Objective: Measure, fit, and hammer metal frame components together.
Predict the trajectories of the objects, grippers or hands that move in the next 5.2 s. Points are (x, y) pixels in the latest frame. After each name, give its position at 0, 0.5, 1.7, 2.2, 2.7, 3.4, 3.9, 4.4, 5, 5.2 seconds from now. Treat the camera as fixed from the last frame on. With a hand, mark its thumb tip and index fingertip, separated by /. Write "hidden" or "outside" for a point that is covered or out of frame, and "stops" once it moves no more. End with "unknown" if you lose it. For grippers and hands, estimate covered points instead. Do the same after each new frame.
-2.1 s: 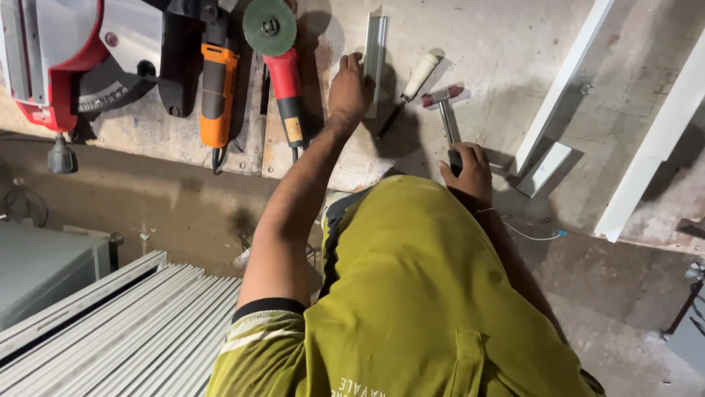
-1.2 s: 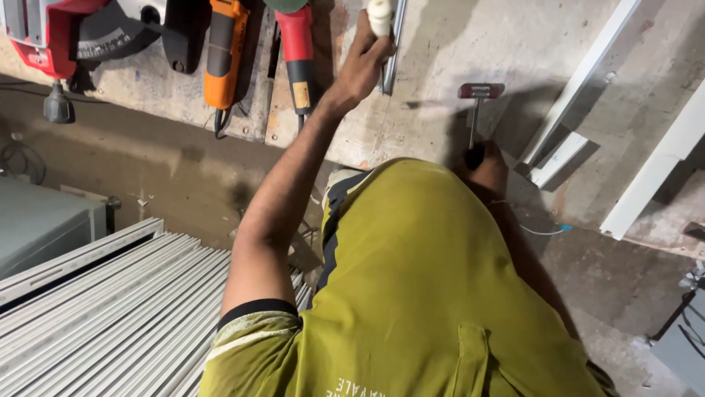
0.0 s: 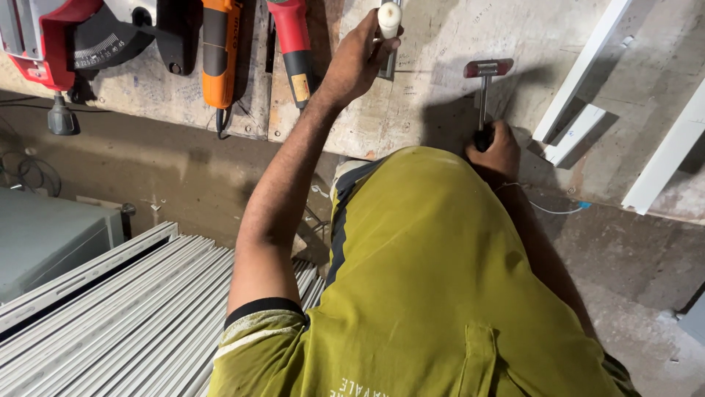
chisel with white handle: (389, 26) (392, 30) (389, 43) (387, 45) (387, 45) (389, 38) stops
red-faced mallet: (484, 101) (484, 102) (467, 45) (434, 66) (414, 69) stops
left hand: (399, 43)/(393, 26) (401, 49)/(394, 30) (396, 59)/(393, 40) (397, 58)/(392, 37) (391, 59)/(392, 30) (399, 57)/(394, 18) stops
right hand: (469, 143)/(489, 128) (471, 142)/(490, 127) (464, 111)/(470, 61) (469, 106)/(487, 65) (424, 95)/(418, 57) stops

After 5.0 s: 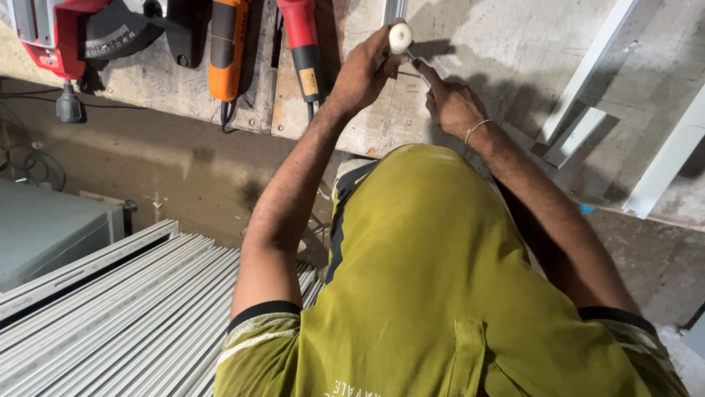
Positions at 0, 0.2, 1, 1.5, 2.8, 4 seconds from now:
red-faced mallet: (420, 68) (419, 69) (419, 68) (486, 67) (422, 57) (446, 75)
left hand: (407, 61)/(402, 24) (407, 61)/(402, 24) (405, 60)/(401, 23) (411, 63)/(408, 35) (399, 58)/(395, 30) (400, 63)/(396, 43)
right hand: (428, 100)/(421, 61) (428, 100)/(422, 61) (429, 101)/(422, 62) (478, 96)/(498, 53) (430, 89)/(423, 53) (453, 113)/(460, 75)

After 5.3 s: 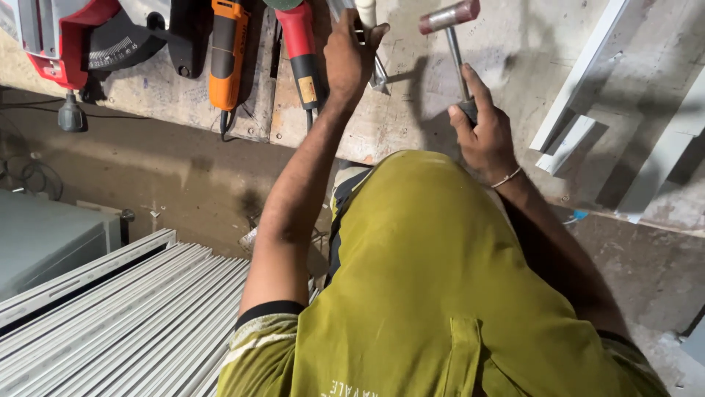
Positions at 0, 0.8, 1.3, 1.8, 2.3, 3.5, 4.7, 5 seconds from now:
chisel with white handle: (368, 24) (351, 73) (589, 29) stops
red-faced mallet: (459, 64) (479, 100) (492, 130) stops
short ribbed white metal profile: (361, 44) (361, 42) (418, 45) (421, 51) (434, 56) (513, 78) hidden hidden
left hand: (384, 27)/(363, 25) (371, 60)/(350, 66) (423, 80)/(420, 93) (428, 85)/(433, 88) (438, 91)/(440, 100) (488, 119)/(506, 119) (420, 156)/(412, 148) (420, 155)/(411, 147)
right hand: (451, 112)/(467, 69) (454, 117)/(462, 101) (453, 114)/(447, 104) (460, 112)/(457, 111) (474, 120)/(470, 115) (537, 129)/(542, 109) (634, 197)/(639, 201) (647, 181)/(659, 183)

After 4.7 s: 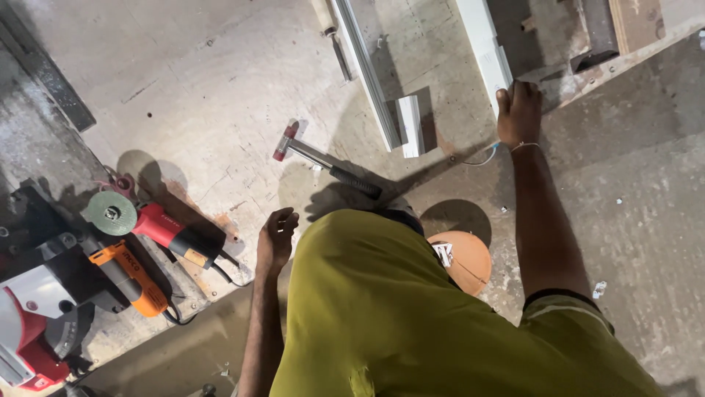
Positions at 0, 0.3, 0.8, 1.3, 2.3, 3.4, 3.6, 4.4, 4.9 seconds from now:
chisel with white handle: (331, 31) (331, 31) (331, 31) (331, 31) (331, 31) (336, 5) (333, 6) (205, 192) (216, 187)
red-faced mallet: (327, 167) (327, 167) (327, 167) (327, 167) (327, 167) (327, 167) (327, 167) (303, 158) (312, 148)
long narrow white metal profile: (368, 72) (368, 72) (353, 37) (345, 37) (323, 104) (48, 315) stops
left hand: (296, 215)/(292, 210) (297, 214)/(292, 209) (291, 214)/(285, 208) (287, 216)/(283, 211) (281, 213)/(276, 207) (252, 231)/(254, 227) (238, 217)/(242, 211) (230, 190)/(215, 180) (239, 186)/(226, 178)
right hand: (500, 90)/(512, 86) (497, 70)/(512, 61) (372, 99)/(378, 86) (373, 101)/(379, 72) (365, 96)/(364, 77) (348, 41)/(359, 26) (338, 37)/(344, 33) (327, 172)/(324, 155) (347, 169)/(330, 150)

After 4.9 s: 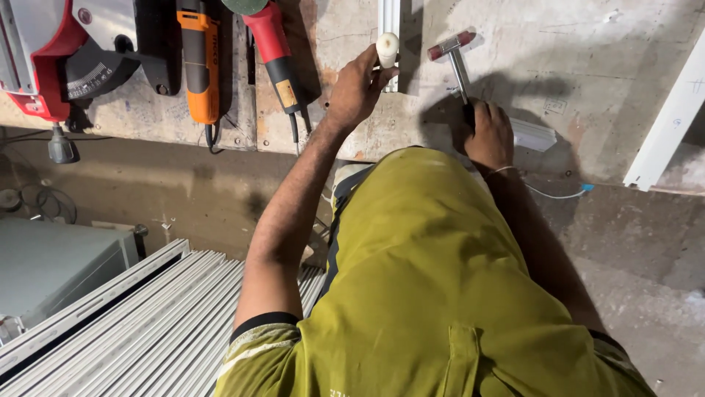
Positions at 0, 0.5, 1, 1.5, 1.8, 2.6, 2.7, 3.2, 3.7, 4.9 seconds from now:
chisel with white handle: (387, 54) (386, 56) (382, 67) (384, 67) (383, 70) (351, 56) (379, 75) (373, 67) (380, 67) (379, 62)
red-faced mallet: (464, 88) (460, 94) (446, 89) (444, 75) (438, 83) (406, 75) (408, 74) stops
left hand: (398, 72)/(387, 54) (398, 74)/(388, 54) (396, 81)/(387, 60) (395, 86)/(386, 63) (394, 82)/(387, 58) (370, 75)/(372, 58) (381, 82)/(380, 64) (388, 81)/(379, 60) (393, 82)/(385, 61) (392, 78)/(383, 53)
right hand: (473, 131)/(474, 103) (453, 120)/(454, 108) (458, 124)/(458, 76) (451, 123)/(457, 74) (450, 126)/(444, 85) (422, 102)/(411, 68) (423, 102)/(412, 67) (427, 105)/(415, 65) stops

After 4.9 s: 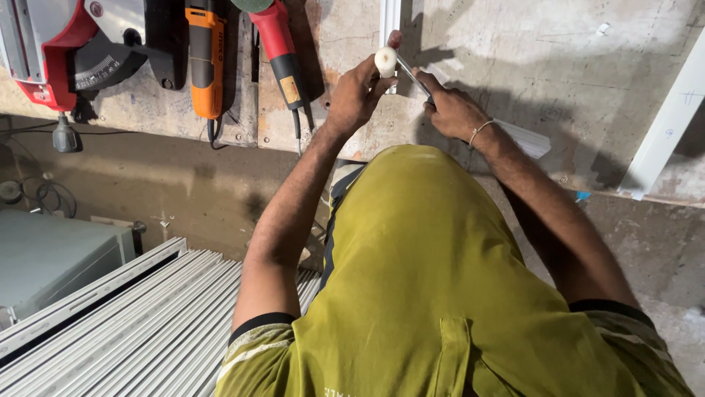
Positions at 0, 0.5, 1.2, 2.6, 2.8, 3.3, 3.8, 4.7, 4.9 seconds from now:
chisel with white handle: (386, 65) (393, 77) (375, 83) (384, 73) (376, 72) (382, 71) (380, 58) (417, 47) (426, 60)
red-faced mallet: (418, 81) (447, 93) (414, 88) (483, 95) (449, 82) (448, 85) (447, 77) (475, 87) (475, 87)
long narrow white metal profile: (390, 28) (390, 28) (390, 28) (390, 28) (390, 28) (390, 28) (390, 28) (425, 20) (463, 25)
left hand: (396, 82)/(389, 57) (399, 91)/(392, 66) (389, 92)/(389, 72) (393, 87)/(387, 69) (391, 89)/(389, 71) (394, 88)/(387, 69) (392, 73)/(382, 56) (424, 61)/(413, 59) (445, 50)/(456, 54)
right hand: (431, 110)/(421, 71) (458, 135)/(457, 95) (423, 113)/(413, 78) (455, 114)/(471, 77) (460, 126)/(462, 82) (446, 127)/(450, 86) (448, 118)/(460, 75) (443, 118)/(450, 100) (448, 120)/(453, 109)

